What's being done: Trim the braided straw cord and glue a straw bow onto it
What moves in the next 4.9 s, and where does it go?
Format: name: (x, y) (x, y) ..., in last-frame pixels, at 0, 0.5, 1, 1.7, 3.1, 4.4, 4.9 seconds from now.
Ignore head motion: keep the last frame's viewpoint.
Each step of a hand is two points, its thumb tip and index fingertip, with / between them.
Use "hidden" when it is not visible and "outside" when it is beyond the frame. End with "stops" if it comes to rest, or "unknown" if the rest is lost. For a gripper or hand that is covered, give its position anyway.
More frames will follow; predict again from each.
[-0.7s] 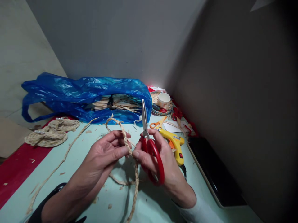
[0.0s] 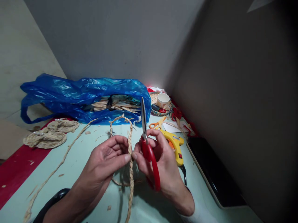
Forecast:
red-handled scissors: (147, 144) (150, 139) (145, 144) (141, 150) (148, 144) (145, 147) (145, 148)
braided straw cord: (131, 166) (128, 161) (131, 156) (115, 157) (116, 157) (102, 164) (112, 169)
left hand: (135, 150)/(129, 146) (132, 147)/(130, 129) (129, 146)/(132, 138) (116, 137)/(119, 130) (115, 138)/(116, 129) (109, 136)/(117, 118) (122, 143)/(126, 126)
right hand: (128, 157)/(143, 139) (132, 148)/(145, 133) (123, 159)/(139, 137) (141, 155)/(136, 139) (151, 145)/(143, 133) (151, 149)/(140, 135) (148, 150)/(140, 139)

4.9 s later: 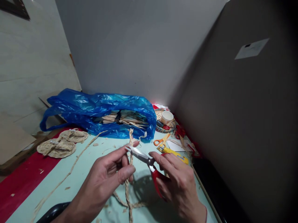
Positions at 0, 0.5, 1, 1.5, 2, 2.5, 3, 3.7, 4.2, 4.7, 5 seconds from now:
red-handled scissors: (154, 166) (158, 163) (154, 165) (149, 170) (147, 173) (147, 173) (147, 176) (152, 170) (147, 170) (149, 168) (143, 175)
braided straw cord: (127, 185) (128, 180) (125, 184) (133, 183) (135, 179) (135, 178) (138, 176) (138, 172) (133, 175) (130, 184) (130, 192)
pink binder clip: hidden hidden (147, 160) (142, 145) (139, 147) (136, 150) (134, 152) hidden hidden (97, 150) (101, 150)
left hand: (137, 160)/(138, 143) (135, 159)/(138, 148) (126, 150)/(130, 155) (135, 158)/(134, 154) (136, 163)/(138, 163) (138, 162)/(140, 156) (139, 163)/(141, 161) (127, 145)/(128, 138) (123, 146)/(122, 150) (137, 159)/(128, 161) (135, 163)/(128, 161)
right hand: (156, 168)/(149, 156) (149, 162)/(149, 158) (145, 167)/(149, 159) (141, 174)/(145, 156) (147, 175)/(143, 165) (150, 177)/(143, 172) (142, 177)/(145, 179) (132, 187)/(141, 168) (133, 186)/(137, 170) (130, 184)/(142, 161) (130, 187)/(138, 158)

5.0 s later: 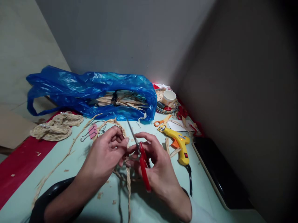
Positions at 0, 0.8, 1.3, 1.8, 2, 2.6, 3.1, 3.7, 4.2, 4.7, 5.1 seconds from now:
red-handled scissors: (142, 155) (161, 138) (150, 146) (145, 150) (145, 150) (145, 150) (144, 151) (145, 150) (144, 150) (175, 134) (172, 136)
braided straw cord: (128, 171) (136, 165) (116, 164) (112, 171) (112, 173) (111, 173) (112, 175) (116, 174) (114, 170) (142, 153) (147, 153)
pink binder clip: (92, 131) (133, 130) hidden hidden hidden hidden hidden hidden hidden hidden (152, 120)
left hand: (133, 143)/(125, 142) (144, 152)/(143, 150) (131, 139)/(129, 139) (126, 141)/(126, 140) (128, 143)/(128, 143) (129, 141)/(125, 143) (130, 143)/(128, 144) (130, 147)/(131, 146) (128, 144)/(126, 142) (142, 155)/(144, 153) (144, 155)/(144, 161)
right hand: (128, 166)/(135, 138) (139, 148)/(155, 132) (138, 155)/(145, 138) (141, 154)/(141, 140) (147, 155)/(141, 137) (148, 157)/(141, 140) (150, 160)/(142, 143) (148, 156)/(144, 138) (149, 156)/(141, 144) (160, 132)/(163, 128) (155, 141)/(161, 130)

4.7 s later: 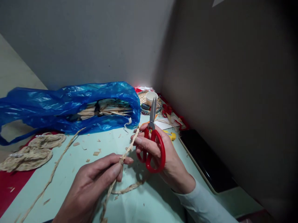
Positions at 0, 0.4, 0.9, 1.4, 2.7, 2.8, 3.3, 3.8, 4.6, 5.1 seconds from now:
red-handled scissors: (151, 135) (148, 138) (148, 138) (139, 148) (125, 168) (128, 164) (140, 145) (138, 147) (126, 160) (126, 161)
braided straw cord: (122, 161) (127, 160) (132, 165) (118, 169) (110, 160) (110, 164) (115, 168) (123, 162) (94, 171) (93, 176)
pink binder clip: hidden (129, 126) (125, 135) (112, 136) hidden hidden (81, 147) (90, 136) (63, 127) (73, 129)
left hand: (123, 163)/(127, 160) (125, 163)/(128, 168) (133, 166)/(136, 175) (120, 157)/(113, 155) (104, 145)/(101, 144) (102, 145)/(100, 144) (119, 155)/(111, 134) (112, 149)/(117, 142) (82, 136)/(87, 134) (90, 139)/(93, 144)
right hand: (135, 137)/(142, 131) (129, 147)/(139, 133) (130, 149)/(138, 134) (120, 161)/(128, 148) (106, 181)/(123, 177) (107, 176)/(122, 173) (117, 159)/(128, 142) (115, 167)/(127, 145) (127, 163)/(121, 158) (132, 162)/(121, 151)

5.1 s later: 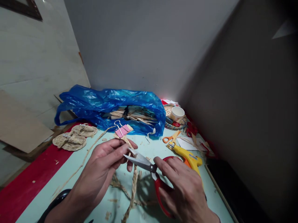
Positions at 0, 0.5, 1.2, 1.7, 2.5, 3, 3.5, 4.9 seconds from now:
red-handled scissors: (156, 173) (156, 174) (155, 173) (156, 175) (162, 167) (160, 170) (158, 171) (161, 168)
braided straw cord: (135, 178) (134, 180) (131, 182) (134, 180) (131, 177) (135, 179) (135, 180) (141, 180)
pink binder clip: (122, 131) (123, 131) (127, 134) (124, 132) (119, 131) (128, 135) (130, 138) (139, 141)
left hand: (133, 143)/(136, 148) (134, 143)/(135, 149) (137, 148)/(137, 154) (134, 146)/(136, 151) (132, 142)/(131, 147) (133, 145)/(131, 154) (133, 144)/(131, 154) (139, 155)/(139, 154)
right hand: (161, 176)/(152, 161) (161, 176)/(154, 163) (161, 175)/(153, 161) (164, 175)/(154, 165) (169, 167)/(161, 155) (166, 168)/(159, 157) (163, 169)/(155, 159) (165, 168)/(159, 158)

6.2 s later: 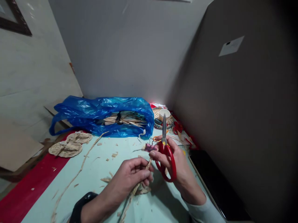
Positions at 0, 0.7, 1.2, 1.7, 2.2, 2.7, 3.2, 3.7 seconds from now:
red-handled scissors: (165, 147) (218, 113) (191, 116) (155, 128) (136, 157) stops
braided straw cord: (137, 185) (137, 160) (134, 163) (118, 148) (101, 181) (103, 183) (99, 179) (94, 181)
pink binder clip: (150, 147) (193, 106) (171, 112) (156, 126) (142, 137) (130, 147) stops
left hand: (154, 171)/(152, 172) (135, 166)/(138, 167) (130, 164)/(133, 172) (110, 152)/(114, 154) (112, 153)/(115, 149) (116, 156)/(117, 153) (113, 155)/(114, 153) (114, 154)/(114, 157)
right hand: (149, 151)/(157, 140) (197, 108)/(200, 104) (176, 110)/(181, 110) (147, 124)/(150, 125) (132, 166)/(132, 153) (141, 163)/(135, 147) (143, 157)/(135, 146) (142, 155)/(134, 146)

